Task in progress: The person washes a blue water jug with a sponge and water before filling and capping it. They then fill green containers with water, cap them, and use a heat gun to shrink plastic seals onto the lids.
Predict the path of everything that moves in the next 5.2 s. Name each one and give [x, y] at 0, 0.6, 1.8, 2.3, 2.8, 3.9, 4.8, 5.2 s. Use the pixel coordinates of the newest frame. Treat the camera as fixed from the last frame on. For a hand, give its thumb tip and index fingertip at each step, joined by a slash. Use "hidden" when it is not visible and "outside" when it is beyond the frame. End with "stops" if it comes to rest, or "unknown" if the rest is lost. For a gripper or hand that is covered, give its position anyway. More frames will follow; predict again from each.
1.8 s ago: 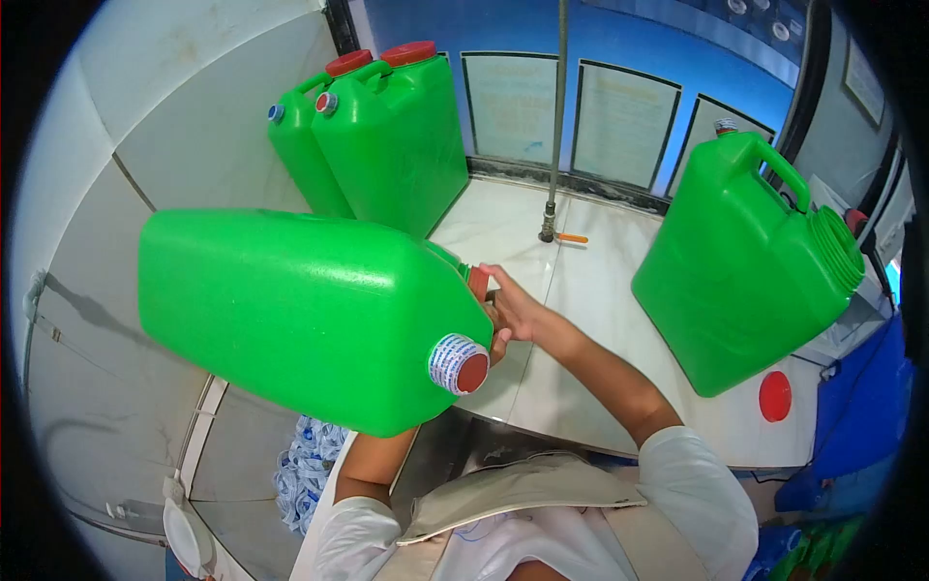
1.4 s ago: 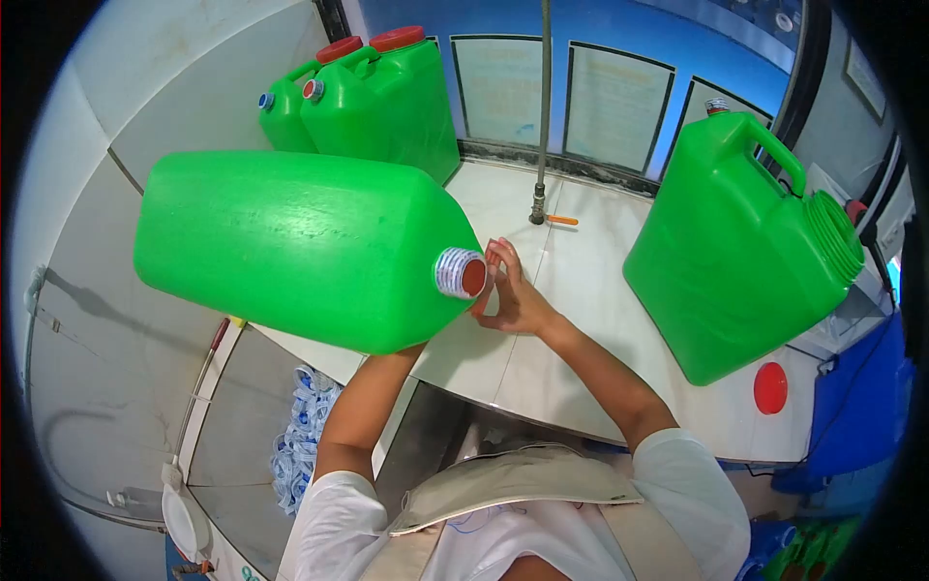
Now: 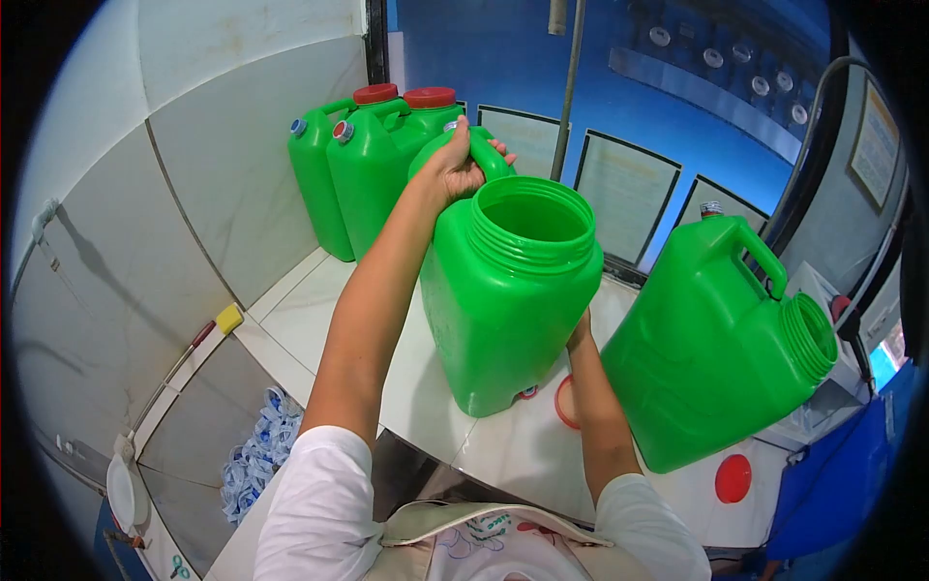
green plastic jerrycan: [504, 290] [502, 284] [457, 292] stops
round blue water jug: hidden hidden hidden hidden hidden outside hidden [109, 486]
left hand: [458, 111]/[494, 136] [358, 221]/[379, 225] outside/[237, 580] unknown
right hand: [576, 283]/[551, 277] [559, 257]/[539, 252] [285, 559]/[284, 546] outside unknown

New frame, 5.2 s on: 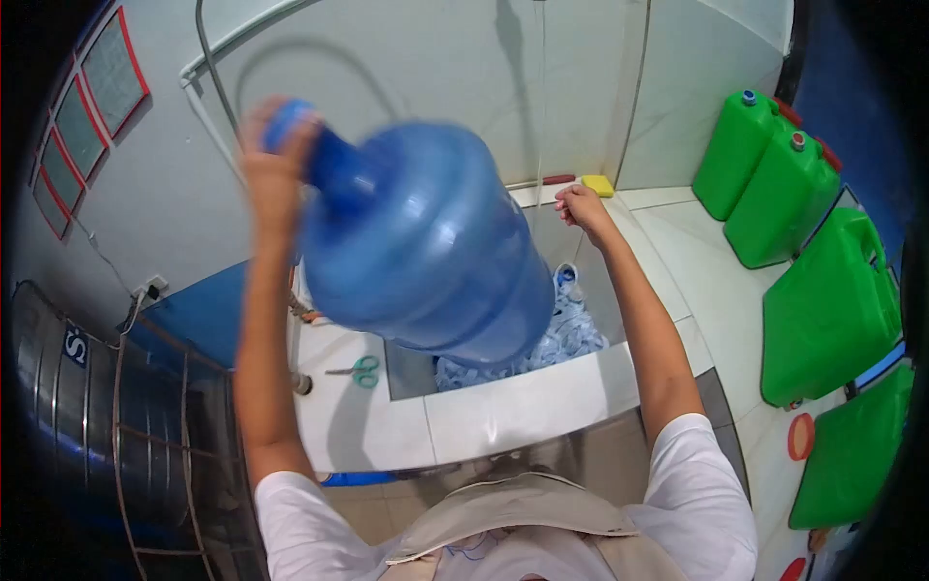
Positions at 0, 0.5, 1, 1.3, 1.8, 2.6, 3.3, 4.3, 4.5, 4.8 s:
round blue water jug: [424, 244] [528, 262] [545, 264] [554, 255] [528, 259] [460, 302] [457, 287] [504, 274] [505, 274] [525, 256]
small blue jug cap: [287, 125] [515, 190] [532, 195] [542, 198] [474, 246] [416, 296] [412, 258] [449, 244] [434, 250] [464, 244]
yellow and green sponge: [597, 186] [597, 186] [597, 186] [597, 186] [593, 197] [350, 250] [452, 268] [486, 254] [525, 275] [518, 263]
left hand: [312, 114]/[284, 101] [527, 191]/[516, 177] [540, 185]/[537, 185] [546, 170]/[547, 172] [458, 220]/[475, 234] [400, 279]/[412, 280] [418, 252]/[415, 253] [450, 243]/[442, 244] [443, 248]/[435, 248] [464, 243]/[456, 238]
right hand: [565, 190]/[554, 193] [531, 156]/[525, 159] [535, 149]/[529, 155] [531, 150]/[526, 156] [589, 198]/[595, 184] [347, 240]/[353, 241] [446, 270]/[450, 261] [496, 249]/[498, 247] [520, 273]/[518, 268] [520, 256]/[514, 261]

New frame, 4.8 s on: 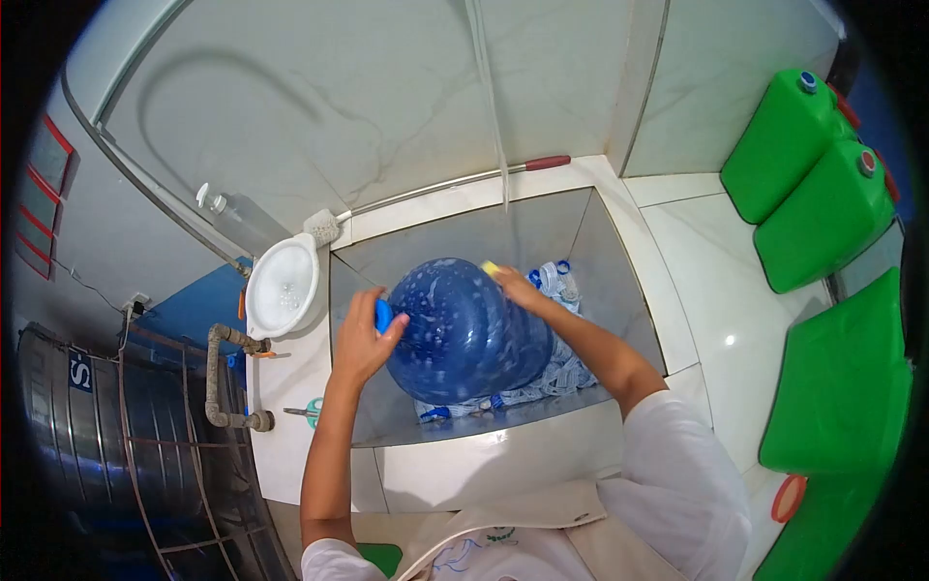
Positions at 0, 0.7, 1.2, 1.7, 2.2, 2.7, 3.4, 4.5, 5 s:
small blue jug cap: [382, 315] [358, 310] [367, 310] [376, 309] [358, 310] [373, 293] [400, 264] [380, 300] [371, 309]
yellow and green sponge: [493, 272] [513, 330] [504, 306] [517, 305] [507, 306] [499, 295] [452, 302] [527, 290] [530, 298]
left hand: [390, 303]/[382, 292] [370, 303]/[365, 308] [363, 316]/[365, 317] [380, 299]/[371, 307] [370, 307]/[370, 307] [378, 287]/[373, 293] [396, 259]/[382, 262] [400, 291]/[384, 276] [388, 301]/[385, 291]
right hand: [492, 270]/[486, 273] [511, 304]/[497, 314] [509, 294]/[498, 304] [520, 286]/[508, 298] [505, 287]/[496, 297] [486, 319]/[493, 294] [463, 294]/[456, 286] [515, 284]/[511, 291] [526, 300]/[531, 292]

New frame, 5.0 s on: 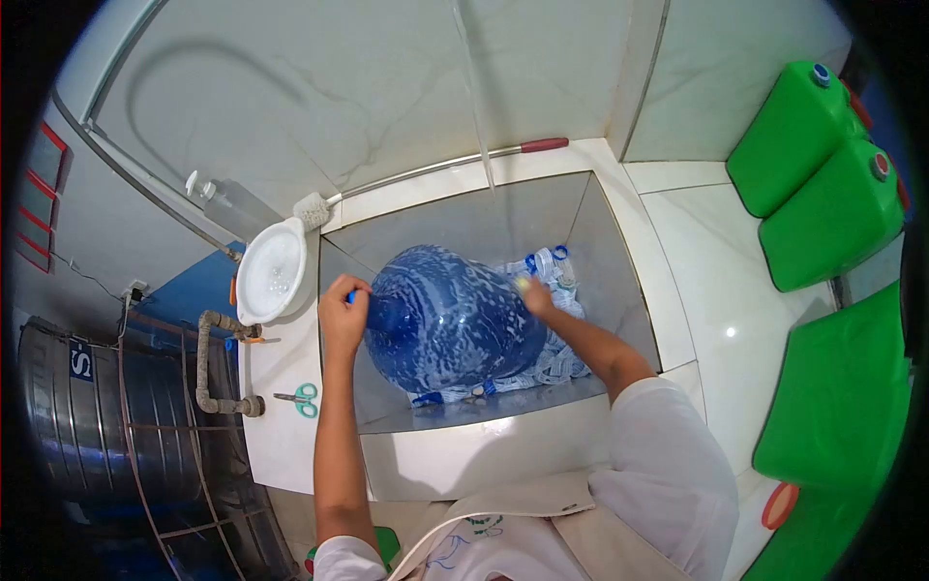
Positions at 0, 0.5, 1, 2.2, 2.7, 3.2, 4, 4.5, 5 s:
round blue water jug: [451, 320] [447, 326] [454, 310] [487, 300] [480, 295] [468, 312] [443, 313] [448, 314] [462, 314]
small blue jug cap: [353, 296] [354, 313] [398, 243] [463, 194] [441, 187] [432, 220] [399, 228] [391, 234] [391, 235]
yellow and green sponge: [523, 285] [527, 159] [491, 167] stops
left hand: [370, 288]/[367, 278] [354, 302]/[353, 308] [396, 240]/[389, 244] [463, 184]/[467, 188] [427, 175]/[435, 180] [423, 213]/[431, 216] [374, 217]/[391, 218] [372, 225]/[388, 218] [381, 224]/[394, 214]
right hand: [520, 286]/[526, 278] [525, 162]/[532, 140] [473, 196]/[472, 203] [465, 139]/[462, 149] [463, 145]/[456, 153] [417, 189]/[438, 206] [369, 205]/[390, 208] [371, 210]/[387, 213] [384, 218]/[389, 212]

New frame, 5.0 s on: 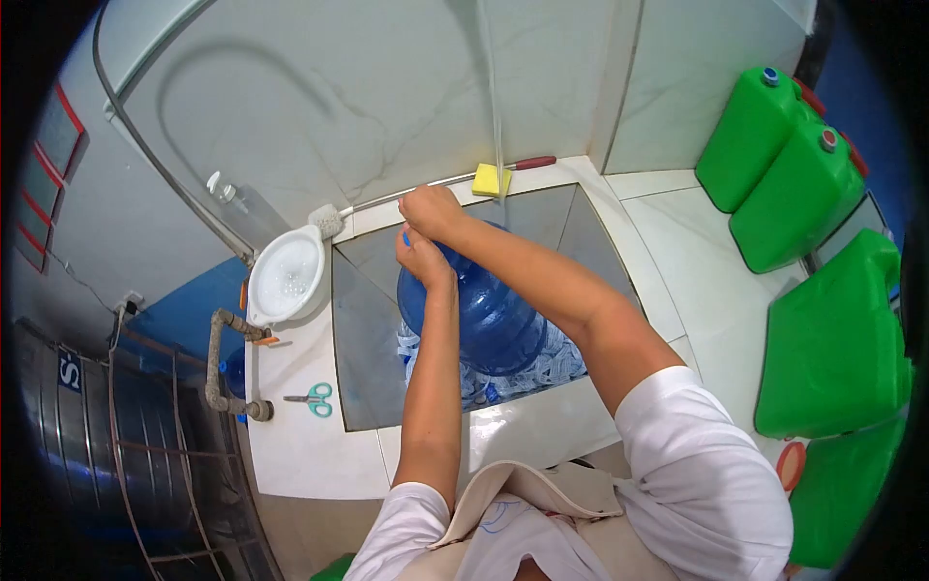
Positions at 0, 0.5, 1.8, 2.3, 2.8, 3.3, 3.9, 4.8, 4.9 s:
round blue water jug: [479, 298] [484, 297] [513, 270] [507, 267] [504, 269] [439, 321] [412, 326] [430, 313] [434, 317]
small blue jug cap: [408, 237] [409, 235] [648, 226] stops
yellow and green sponge: [491, 180] [491, 180] [491, 180] [486, 177] [513, 176] [343, 255] [275, 275] [316, 246] [268, 262]
left hand: [408, 218]/[418, 211] [412, 217]/[422, 210] [488, 178]/[495, 173] [471, 176]/[480, 184] [462, 179]/[481, 190] [362, 285]/[388, 279] [339, 293]/[355, 284] [359, 261]/[373, 253] [357, 261]/[372, 254]
right hand: [410, 214]/[414, 209] [413, 209]/[419, 205] [492, 152]/[489, 161] [487, 193]/[478, 175] [517, 183]/[505, 167] [345, 263]/[330, 251] [266, 274]/[263, 277] [316, 254]/[320, 254] [265, 273]/[265, 248]

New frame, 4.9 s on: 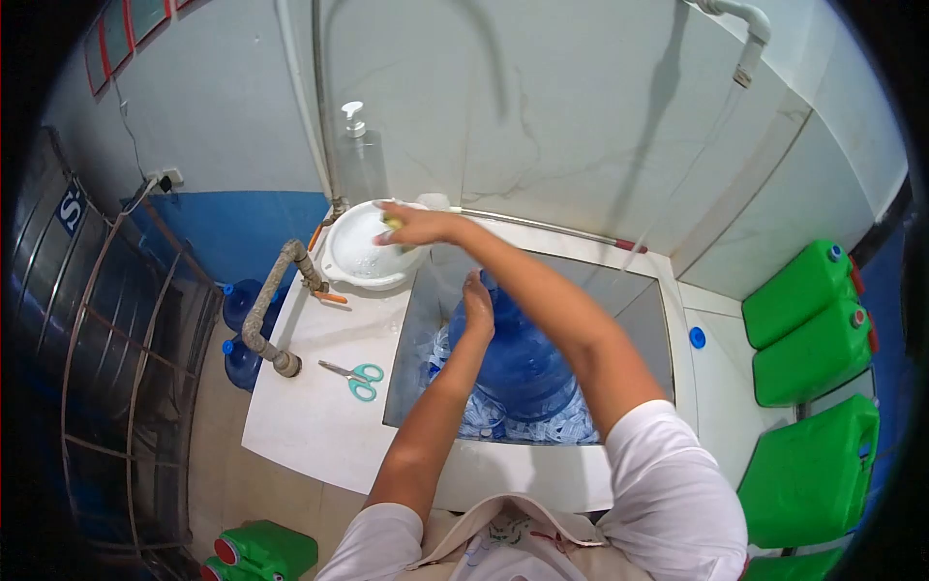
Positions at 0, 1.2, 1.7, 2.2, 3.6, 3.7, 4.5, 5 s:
round blue water jug: [523, 349] [593, 339] [598, 344] [598, 340] [600, 340] [593, 341] [592, 344] [603, 330]
yellow and green sponge: [392, 224] [395, 246] stops
left hand: [472, 267]/[487, 266] [617, 254]/[628, 251] [622, 259]/[628, 267] [612, 256]/[619, 260] [619, 250]/[624, 263] [612, 245]/[617, 258] [607, 263]/[592, 262] [499, 292]/[485, 295]
right hand: [389, 234]/[389, 207] [629, 230]/[627, 230] [641, 243]/[631, 242] [642, 240]/[635, 241] [636, 234]/[631, 238] [635, 230]/[629, 236] [611, 259]/[620, 245] [645, 215]/[665, 214]

